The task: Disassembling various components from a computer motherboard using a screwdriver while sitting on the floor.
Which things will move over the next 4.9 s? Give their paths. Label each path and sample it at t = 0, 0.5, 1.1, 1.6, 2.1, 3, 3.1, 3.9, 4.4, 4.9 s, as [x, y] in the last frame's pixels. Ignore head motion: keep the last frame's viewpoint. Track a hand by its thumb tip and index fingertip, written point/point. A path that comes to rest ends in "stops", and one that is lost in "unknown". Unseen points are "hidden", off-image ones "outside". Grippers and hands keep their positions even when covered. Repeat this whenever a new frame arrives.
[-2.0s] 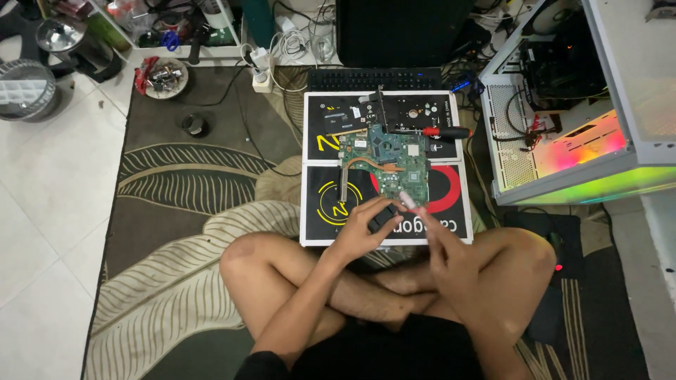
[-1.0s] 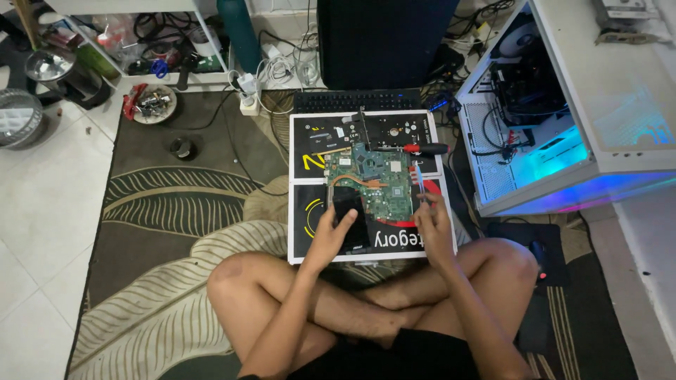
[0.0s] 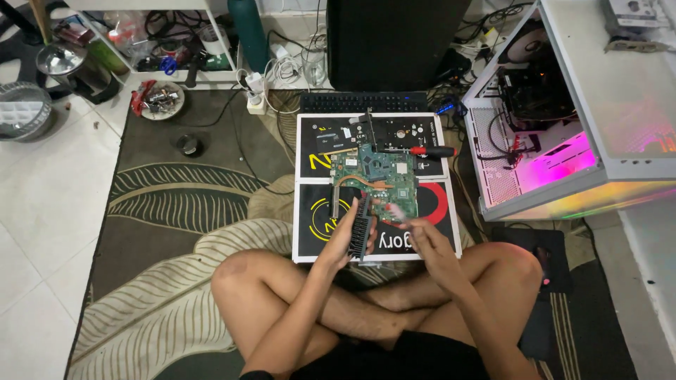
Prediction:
red and white toothbrush: [407, 221] [394, 246] [391, 239] [382, 259] [391, 231] [391, 228] [380, 256] [384, 238] [400, 217] [391, 236]
left hand: [352, 198]/[377, 202] [361, 207]/[376, 205] [360, 209]/[372, 207] [362, 205]/[376, 210] [365, 206]/[377, 205] [361, 203]/[366, 202] [367, 202]/[372, 201] [360, 212]/[365, 209] [359, 207]/[366, 206] [356, 209]/[371, 211]
right hand: [419, 227]/[403, 226] [387, 250]/[401, 244] [389, 243]/[405, 245] [372, 264]/[393, 253] [387, 241]/[406, 230] [385, 236]/[409, 225] [367, 260]/[394, 246] [375, 241]/[399, 234] [395, 216]/[420, 217] [391, 244]/[406, 233]

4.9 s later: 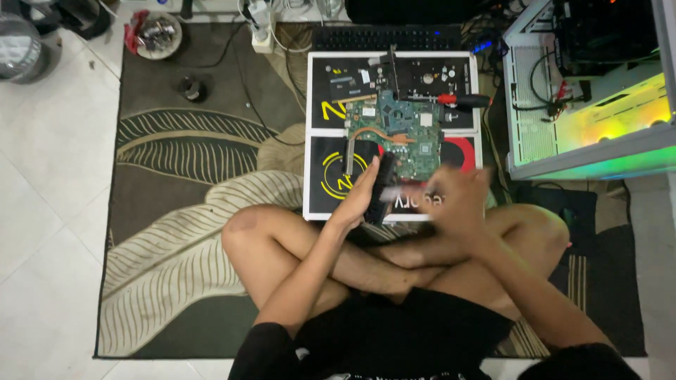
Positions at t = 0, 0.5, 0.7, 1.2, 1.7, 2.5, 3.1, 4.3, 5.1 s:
black finned heatsink: [381, 189] [381, 184] [382, 184] [382, 186] [385, 190] [388, 192] [401, 197] stops
red and white toothbrush: [412, 192] [405, 208] [403, 208] [421, 174] [410, 188] [449, 157] [416, 219] [433, 209] [431, 208]
left hand: [374, 160]/[390, 162] [378, 156]/[394, 155] [377, 157]/[395, 155] [377, 157]/[388, 154] [380, 161]/[385, 159] [403, 184]/[391, 159] [429, 203]/[425, 182] [424, 200]/[423, 183] [422, 199]/[421, 183]
right hand: [411, 201]/[430, 190] [393, 207]/[423, 200] [395, 210]/[417, 199] [408, 176]/[442, 172] [402, 190]/[428, 184] [452, 159]/[466, 169] [424, 238]/[417, 222] [436, 233]/[433, 221] [436, 230]/[433, 219]

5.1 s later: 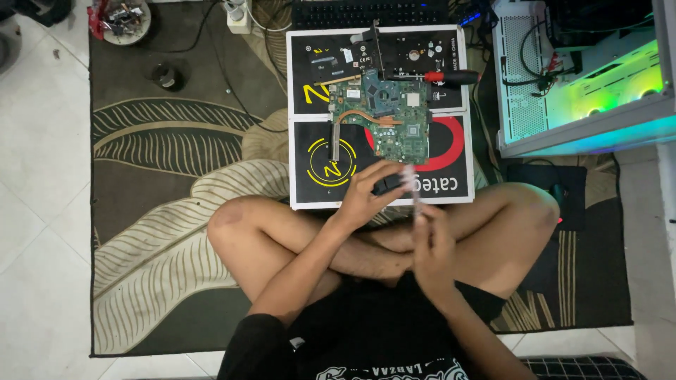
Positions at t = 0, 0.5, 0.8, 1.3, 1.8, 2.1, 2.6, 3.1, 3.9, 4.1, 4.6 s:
black finned heatsink: [388, 184] [392, 183] [379, 160] [367, 154] [368, 157] [368, 159] [368, 157] [365, 158] [376, 166] [377, 167] [379, 172]
red and white toothbrush: [415, 196] [391, 216] [417, 204] [403, 193] [391, 194] [402, 192] [408, 191] [427, 193] [407, 204] [407, 201] [414, 201]
left hand: [407, 187]/[405, 170] [409, 194]/[406, 173] [391, 171]/[379, 164] [361, 146]/[359, 158] [364, 155]/[368, 153] [364, 159]/[367, 153] [367, 155]/[365, 147] [376, 155]/[363, 132] [397, 170]/[376, 138] [397, 175]/[377, 142] [391, 179]/[379, 150]
right hand: [421, 218]/[418, 207] [396, 240]/[395, 224] [421, 228]/[415, 212] [408, 203]/[408, 192] [391, 197]/[402, 193] [401, 194]/[410, 193] [409, 197]/[415, 200] [429, 196]/[430, 192] [411, 201]/[418, 196] [411, 200]/[418, 198] [419, 198]/[428, 196]

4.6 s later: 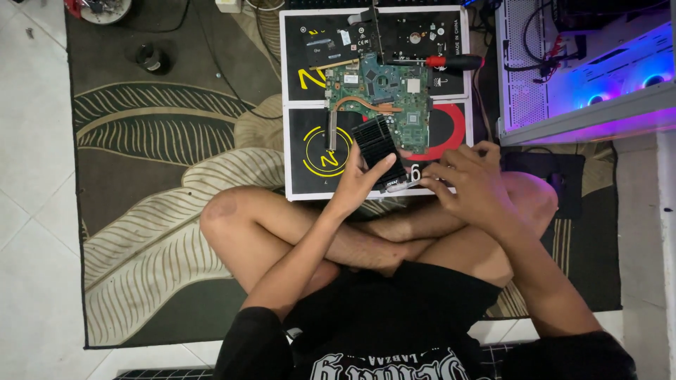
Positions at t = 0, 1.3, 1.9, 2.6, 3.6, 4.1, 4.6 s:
black finned heatsink: [379, 153] [373, 145] [369, 143] [363, 141] [384, 161] [376, 157] [379, 164]
red and white toothbrush: [416, 184] [419, 175] [405, 179] [455, 152] [398, 185] [422, 143] [441, 129]
left hand: [392, 161]/[379, 129] [379, 151]/[378, 131] [382, 144]/[377, 128] [370, 142]/[368, 125] [377, 137]/[382, 128] [384, 127]/[389, 118] [385, 136]/[400, 121]
right hand: [422, 181]/[431, 179] [438, 173]/[434, 168] [409, 180]/[428, 170] [459, 156]/[474, 151] [402, 185]/[413, 173] [429, 141]/[445, 143] [454, 126]/[461, 131]

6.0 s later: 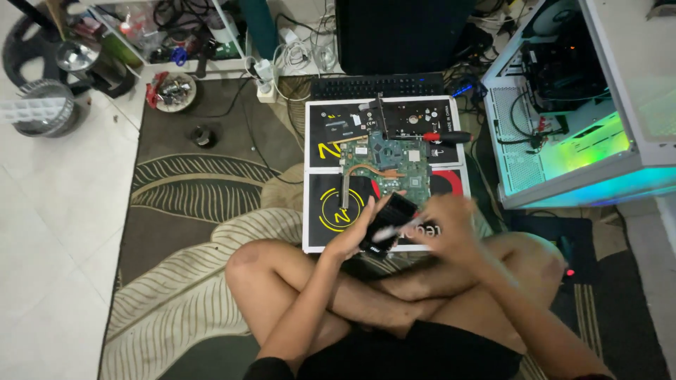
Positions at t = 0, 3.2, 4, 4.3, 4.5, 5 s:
red and white toothbrush: [404, 227] [422, 214] [424, 208] [427, 214] stops
black smartphone: [506, 302] [506, 302] [506, 302] [506, 302] [506, 302] [565, 328]
left hand: [372, 196]/[398, 192] [391, 231]/[394, 197] stops

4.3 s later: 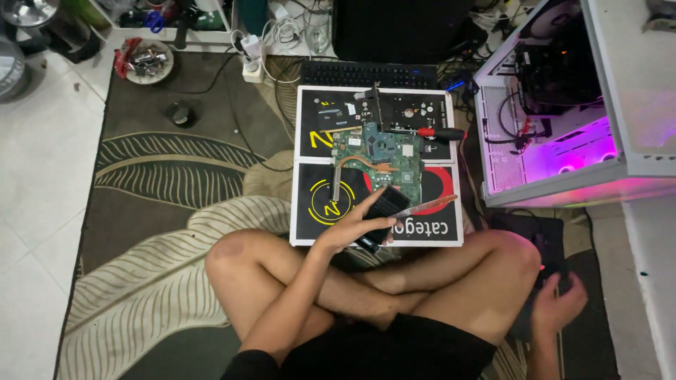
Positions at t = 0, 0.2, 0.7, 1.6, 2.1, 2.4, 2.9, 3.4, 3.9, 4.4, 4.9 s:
black finned heatsink: [381, 216] [381, 215] [382, 217] [398, 216] [402, 214] [401, 216] [391, 216] [388, 217] [386, 219] [385, 223] [383, 216]
red and white toothbrush: [424, 207] [426, 205] [425, 208] [441, 206] [443, 204] [442, 206] [435, 205] [432, 206] [429, 211] [418, 233] [400, 242]
black smartphone: [526, 319] [526, 319] [534, 318] [645, 225] [633, 224] [617, 232] [571, 299] [555, 309] [558, 317] stops
left hand: [390, 223]/[395, 188] [391, 222]/[396, 187] [391, 224]/[397, 191] [409, 222]/[415, 190] [411, 220]/[416, 186] [408, 221]/[412, 187] [400, 224]/[407, 189] [397, 224]/[404, 189] [395, 229]/[404, 192] [393, 236]/[408, 196] [383, 199]/[397, 188]
right hand: [551, 275]/[570, 271] [519, 308]/[551, 305] [514, 316]/[552, 324] [622, 241]/[675, 226] [608, 241]/outside [597, 252]/[639, 229] [550, 315]/[590, 303] [537, 318]/[577, 317] [511, 263]/[509, 264] [420, 241]/[424, 226] [445, 248]/[447, 249]

